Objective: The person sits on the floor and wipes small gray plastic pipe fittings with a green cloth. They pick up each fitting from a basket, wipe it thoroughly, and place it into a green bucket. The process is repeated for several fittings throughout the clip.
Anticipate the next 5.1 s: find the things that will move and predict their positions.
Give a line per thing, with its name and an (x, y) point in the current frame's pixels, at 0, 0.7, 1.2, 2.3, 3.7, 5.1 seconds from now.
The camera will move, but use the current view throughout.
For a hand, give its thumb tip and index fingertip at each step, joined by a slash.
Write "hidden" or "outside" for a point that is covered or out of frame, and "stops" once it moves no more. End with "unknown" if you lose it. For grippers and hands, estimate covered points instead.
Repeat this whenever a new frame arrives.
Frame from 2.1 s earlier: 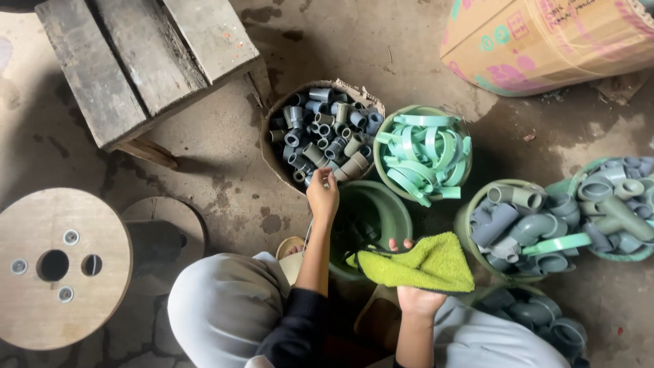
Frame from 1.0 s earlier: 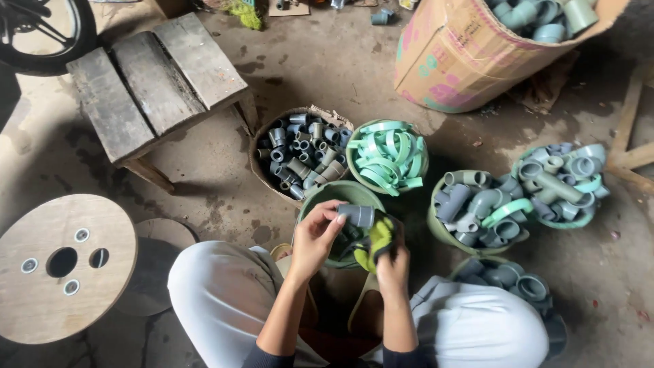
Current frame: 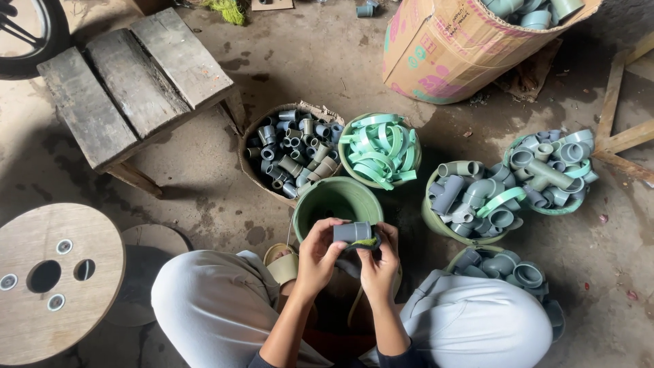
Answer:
green cleaning cloth: (360, 250) (357, 251) (359, 253) (380, 246) (362, 249) (369, 249)
gray plastic pipe fitting: (353, 232) (351, 233) (346, 236) (379, 227) (368, 237) (363, 236)
left hand: (346, 240)/(341, 223) (345, 238)/(341, 221) (330, 240)/(339, 216) (360, 244)/(360, 232) (364, 255)/(354, 225) (353, 245)/(350, 223)
right hand: (359, 239)/(367, 238) (358, 239)/(362, 243) (367, 238)/(362, 237) (387, 235)/(391, 239) (375, 237)/(379, 230) (363, 243)/(376, 242)

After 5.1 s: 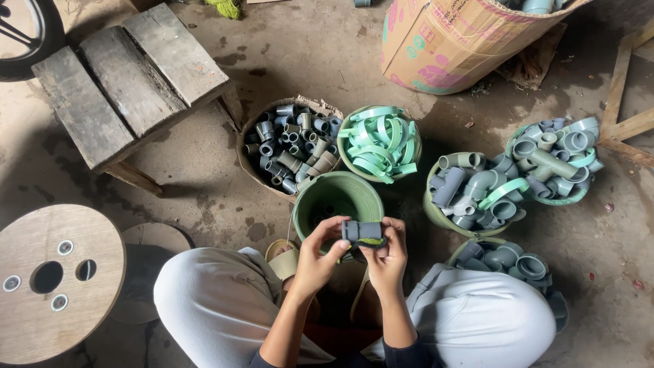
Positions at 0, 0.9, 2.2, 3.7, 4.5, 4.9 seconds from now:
green cleaning cloth: (368, 243) (366, 249) (359, 247) (370, 237) (349, 251) (362, 247)
gray plastic pipe fitting: (362, 231) (368, 235) (355, 231) (350, 242) (342, 235) (360, 235)
left hand: (351, 240)/(348, 218) (361, 252)/(358, 223) (339, 234)/(340, 217) (355, 259)/(340, 221) (325, 222)/(335, 227) (358, 244)/(359, 229)
right hand: (362, 238)/(375, 236) (388, 230)/(382, 237) (357, 241)/(371, 240) (396, 221)/(370, 222) (348, 246)/(357, 240) (377, 227)/(366, 234)

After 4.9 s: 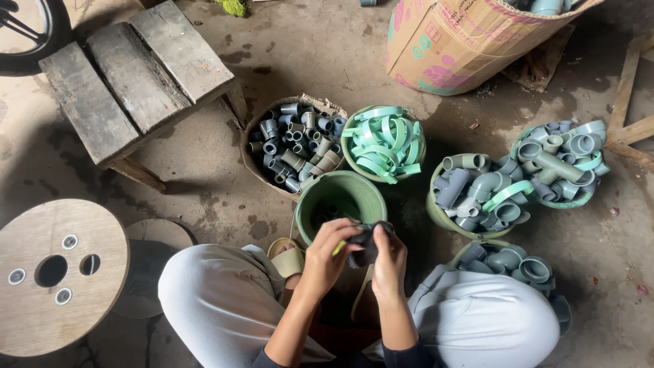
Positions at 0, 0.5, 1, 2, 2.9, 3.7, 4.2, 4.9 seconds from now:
green cleaning cloth: (364, 247) (357, 239) (394, 236) (376, 215) (371, 248) (377, 239) stops
gray plastic pipe fitting: (362, 235) (350, 228) (350, 208) stops
olive-gray plastic pipe fitting: (330, 160) (330, 160) (330, 160) (325, 147) (360, 232) stops
left hand: (361, 244)/(361, 230) (331, 219)/(333, 214) (327, 211)/(320, 206) (331, 147)/(320, 148) (364, 233)/(357, 222) (366, 248)/(366, 235) (351, 234)/(349, 217) (360, 240)/(353, 222)
right hand: (379, 228)/(369, 234) (354, 234)/(364, 230) (425, 223)/(411, 206) (389, 201)/(362, 193) (374, 231)/(375, 228) (375, 228)/(369, 237) (370, 231)/(376, 230) (376, 234)/(377, 230)

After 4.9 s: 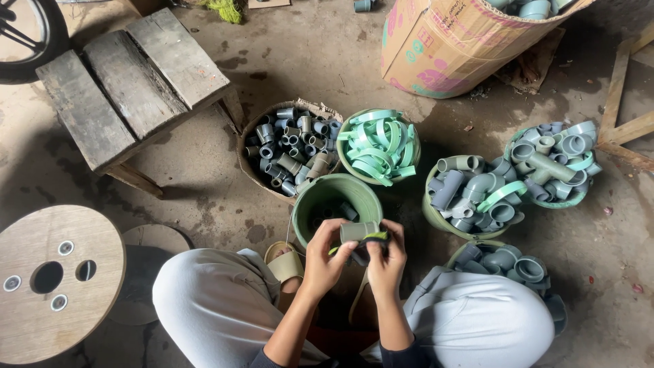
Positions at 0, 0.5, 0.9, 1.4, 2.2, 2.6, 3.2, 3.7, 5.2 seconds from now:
green cleaning cloth: (368, 241) (355, 244) (360, 245) (346, 246) (363, 251) (361, 245) (353, 249) (370, 245) (360, 247)
olive-gray plastic pipe fitting: (359, 231) (342, 230) (329, 225) (331, 244) (357, 231) (356, 232) (350, 227) (366, 230) (361, 236)
left hand: (355, 241)/(349, 223) (328, 234)/(335, 219) (310, 220)/(327, 211) (303, 229)/(330, 236) (353, 239)/(350, 220) (344, 235)/(344, 215) (336, 230)/(339, 211) (356, 245)/(359, 225) (358, 250)/(359, 231)
right hand: (371, 235)/(373, 231) (348, 242)/(354, 238) (372, 235)/(373, 226) (337, 244)/(342, 249) (382, 236)/(372, 231) (353, 240)/(362, 236) (354, 239)/(359, 233) (380, 232)/(375, 234) (373, 236)/(369, 235)

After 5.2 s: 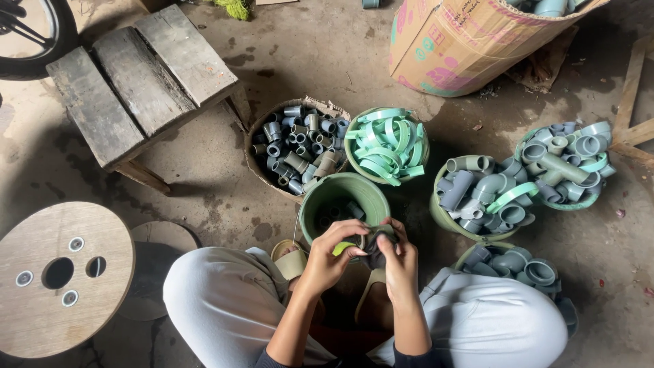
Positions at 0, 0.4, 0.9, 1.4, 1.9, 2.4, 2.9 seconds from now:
green cleaning cloth: (368, 246) (363, 248) (377, 250) (370, 248) (360, 261) (364, 248) (378, 251)
olive-gray plastic pipe fitting: (370, 236) (360, 235) (375, 239) (364, 233) (347, 239) (356, 232) (371, 237)
left hand: (367, 250)/(367, 231) (345, 228)/(350, 221) (377, 257)/(378, 243) (348, 236)/(342, 209) (356, 251)/(327, 195) (343, 226)/(346, 226) (374, 247)/(375, 233)
right hand: (381, 235)/(377, 235) (366, 243)/(369, 249) (397, 230)/(387, 225) (383, 237)/(379, 242) (351, 252)/(354, 237) (363, 237)/(368, 241) (394, 222)/(378, 227)

